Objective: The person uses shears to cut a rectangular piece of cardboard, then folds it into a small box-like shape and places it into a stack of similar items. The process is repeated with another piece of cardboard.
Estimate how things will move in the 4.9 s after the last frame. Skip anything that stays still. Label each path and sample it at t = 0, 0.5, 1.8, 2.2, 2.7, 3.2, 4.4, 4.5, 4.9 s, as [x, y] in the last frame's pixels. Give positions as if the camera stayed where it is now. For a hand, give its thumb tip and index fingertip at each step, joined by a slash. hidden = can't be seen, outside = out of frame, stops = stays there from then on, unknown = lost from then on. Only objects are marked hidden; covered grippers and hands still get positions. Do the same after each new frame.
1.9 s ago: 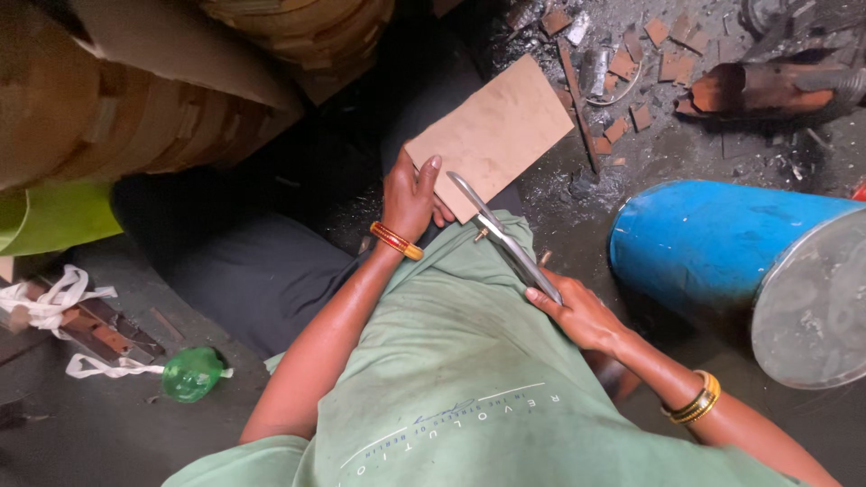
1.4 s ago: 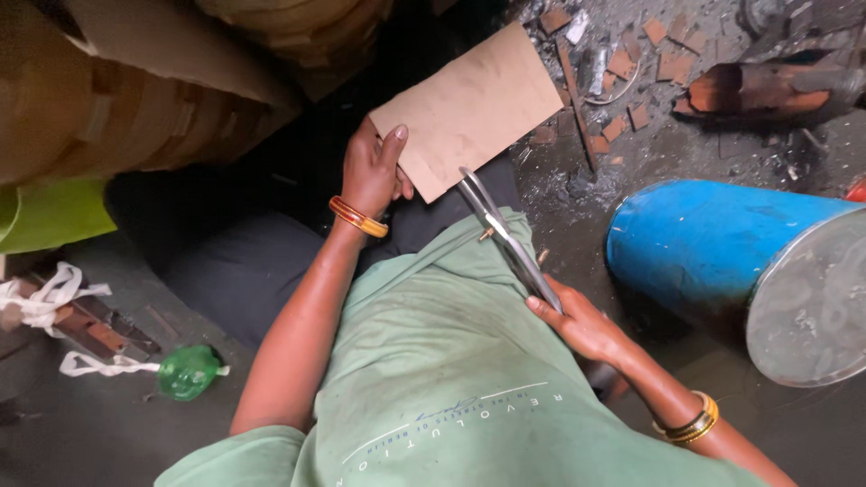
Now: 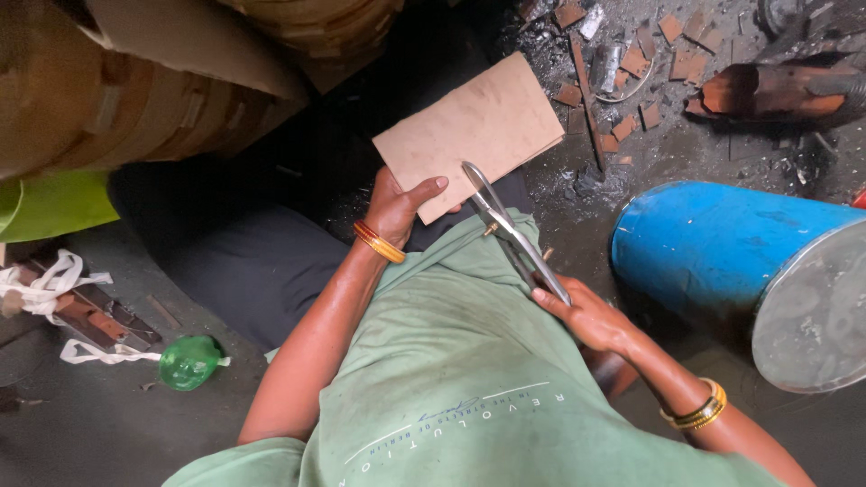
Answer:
metal shears: [506, 227] [505, 224] [508, 219] [509, 220] [502, 215] [504, 218] [473, 199] [501, 233] [509, 241]
flat brown cardboard piece: [436, 156] [439, 157] [413, 158] [417, 159] [418, 165] [427, 185] [451, 241] [426, 223] [441, 166]
creased brown cardboard piece: [509, 116] [513, 113] [492, 118] [495, 118] [495, 125] [502, 143] [491, 159] stops
left hand: [444, 180]/[445, 162] [452, 188]/[452, 171] [418, 174]/[414, 149] [419, 176]/[417, 149] [422, 184]/[417, 155] [438, 205]/[429, 169] [448, 247]/[440, 215] [434, 238]/[423, 205] [415, 231]/[404, 163]
right hand: [533, 293]/[531, 279] [534, 287]/[531, 263] [531, 292]/[532, 286] [532, 293]/[533, 289] [524, 281]/[527, 265] [526, 281]/[532, 273] [500, 257]/[513, 270] [497, 255]/[517, 273] [485, 247]/[503, 265]

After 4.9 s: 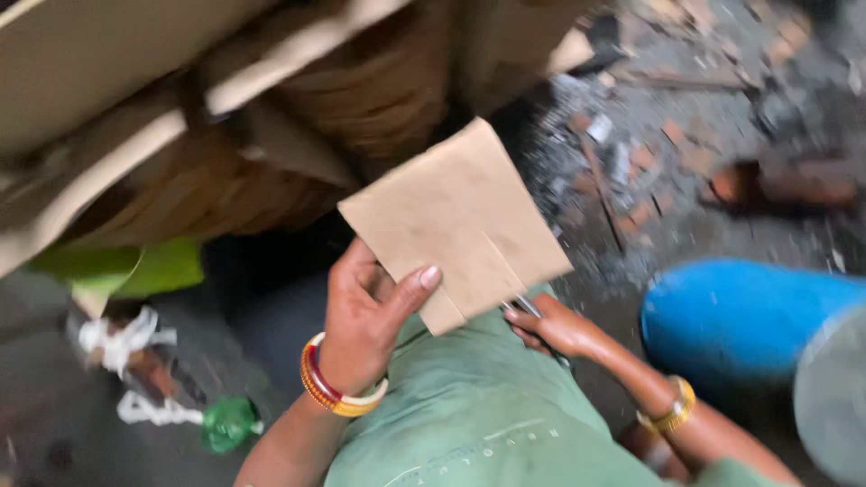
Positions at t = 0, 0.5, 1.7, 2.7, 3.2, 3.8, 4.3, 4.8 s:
metal shears: [528, 310] [475, 270] [534, 294] [535, 293] [529, 290] [532, 292] stops
flat brown cardboard piece: [455, 226] [852, 397] outside stops
creased brown cardboard piece: [506, 233] [506, 233] [491, 205] [506, 221] [504, 219] [482, 206] [474, 222] [474, 225]
left hand: [433, 275]/[427, 225] [800, 375]/[802, 327] [493, 183]/[496, 165] [504, 205]/[504, 180] [498, 202]/[499, 179] [478, 185]/[470, 157] [470, 204]/[471, 179] [470, 209]/[470, 179]
right hand: [504, 314]/[523, 333] [482, 326]/[477, 310] [576, 358]/[574, 337] [568, 352]/[570, 324] [565, 347]/[563, 326] [569, 351]/[569, 333] [571, 354]/[571, 336] [569, 349]/[568, 325]

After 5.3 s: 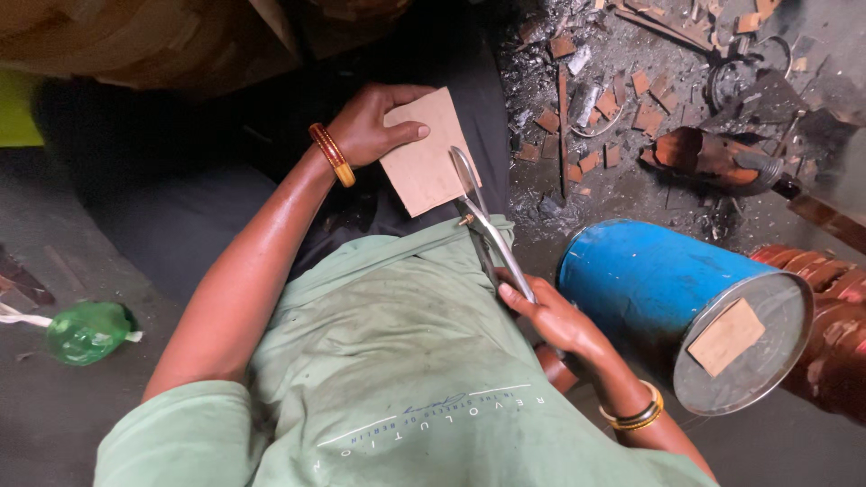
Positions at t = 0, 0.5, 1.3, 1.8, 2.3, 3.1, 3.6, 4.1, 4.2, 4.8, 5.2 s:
metal shears: [484, 223] [481, 218] [578, 240] [757, 364] [756, 371] stops
creased brown cardboard piece: [429, 152] [428, 146] [439, 140] [454, 162] [472, 175] [476, 194] [475, 184] [464, 195] [459, 200] [475, 206] [476, 219]
left hand: [425, 133]/[432, 96] [427, 126]/[434, 87] [418, 121]/[413, 83] [432, 158]/[429, 115] [448, 153]/[450, 137] [454, 171]/[460, 155] [456, 166]/[457, 144] [444, 165]/[437, 155] [436, 170]/[439, 165] [470, 193]/[463, 192] [479, 228]/[487, 206]
right hand: [503, 290]/[495, 276] [491, 281]/[494, 258] [575, 287]/[557, 289] [691, 366]/[705, 387] [484, 155]/[495, 117] [493, 164]/[507, 158] [497, 171]/[496, 148] [479, 174]/[490, 168] [484, 178]/[491, 180] [488, 220]/[498, 210] [480, 234]/[499, 195]

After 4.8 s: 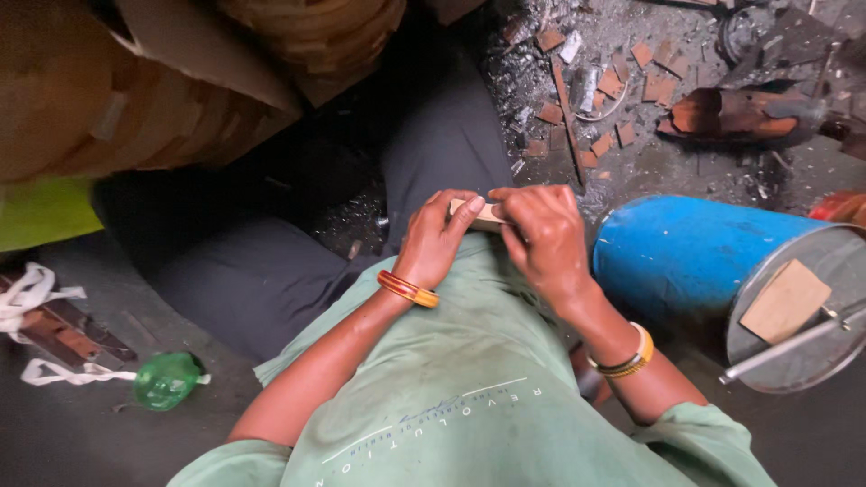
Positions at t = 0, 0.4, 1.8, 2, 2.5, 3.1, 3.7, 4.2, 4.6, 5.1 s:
creased brown cardboard piece: [482, 214] [487, 226] [453, 177] [454, 185] [456, 194] [462, 215] [420, 193] [459, 137] [385, 125] [368, 161]
left hand: [476, 203]/[470, 201] [492, 234]/[497, 211] [444, 161]/[448, 142] [435, 168]/[439, 146] [443, 171]/[438, 159] [467, 227]/[460, 173] [475, 196]/[452, 164] [457, 123]/[448, 99] [397, 167]/[417, 141] [366, 205]/[362, 150]
right hand: [495, 226]/[502, 215] [492, 240]/[504, 199] [472, 160]/[470, 137] [466, 166]/[469, 142] [481, 180]/[479, 156] [480, 244]/[475, 201] [482, 202]/[466, 163] [472, 125]/[461, 99] [442, 148]/[433, 146] [389, 150]/[377, 145]

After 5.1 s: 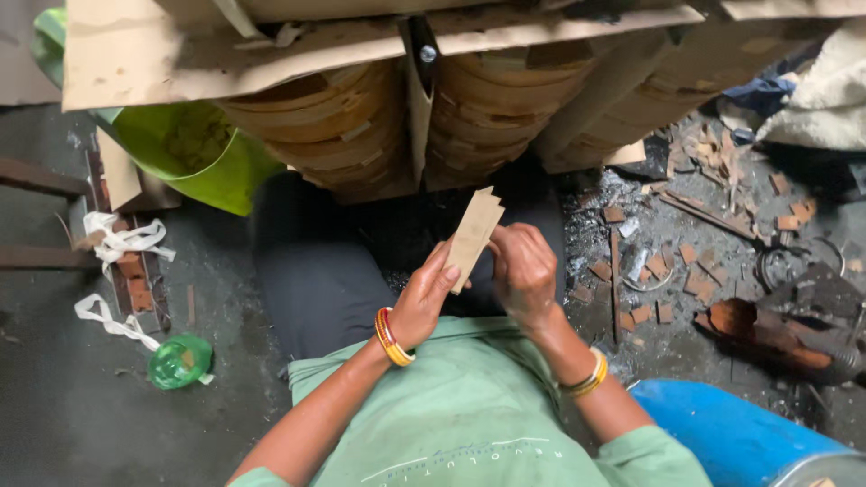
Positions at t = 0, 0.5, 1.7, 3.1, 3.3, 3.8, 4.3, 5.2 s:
creased brown cardboard piece: [472, 238] [492, 247] [528, 238] [484, 265] [467, 263] [418, 242] outside outside
left hand: [458, 267]/[468, 231] [478, 286]/[474, 225] [494, 268]/[511, 231] [468, 289]/[439, 244] [446, 270]/[444, 250] [403, 237]/[406, 238] [211, 50]/outside outside
right hand: [489, 237]/[486, 228] [496, 259]/[513, 233] [539, 255]/[525, 227] [496, 264]/[488, 241] [475, 257]/[464, 231] [440, 264]/[425, 229] [475, 18]/outside outside

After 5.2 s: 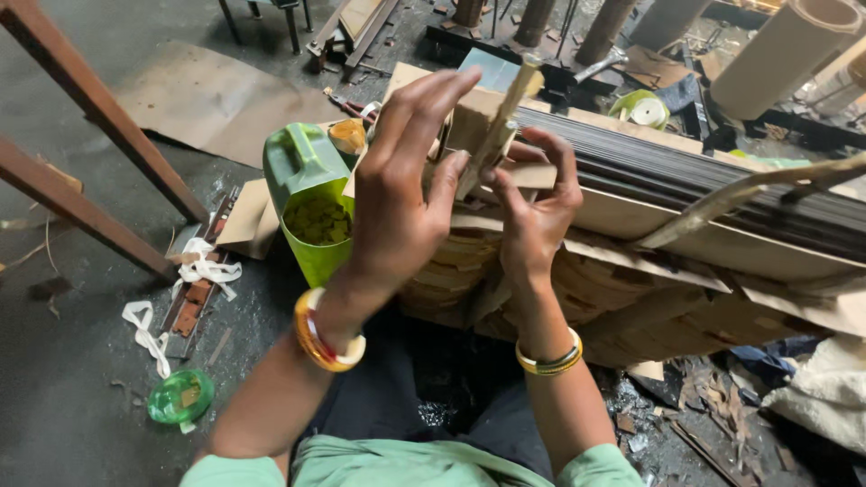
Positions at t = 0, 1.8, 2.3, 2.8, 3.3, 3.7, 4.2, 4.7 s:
flat brown cardboard piece: hidden outside outside outside outside [607, 472] [617, 458] [642, 437]

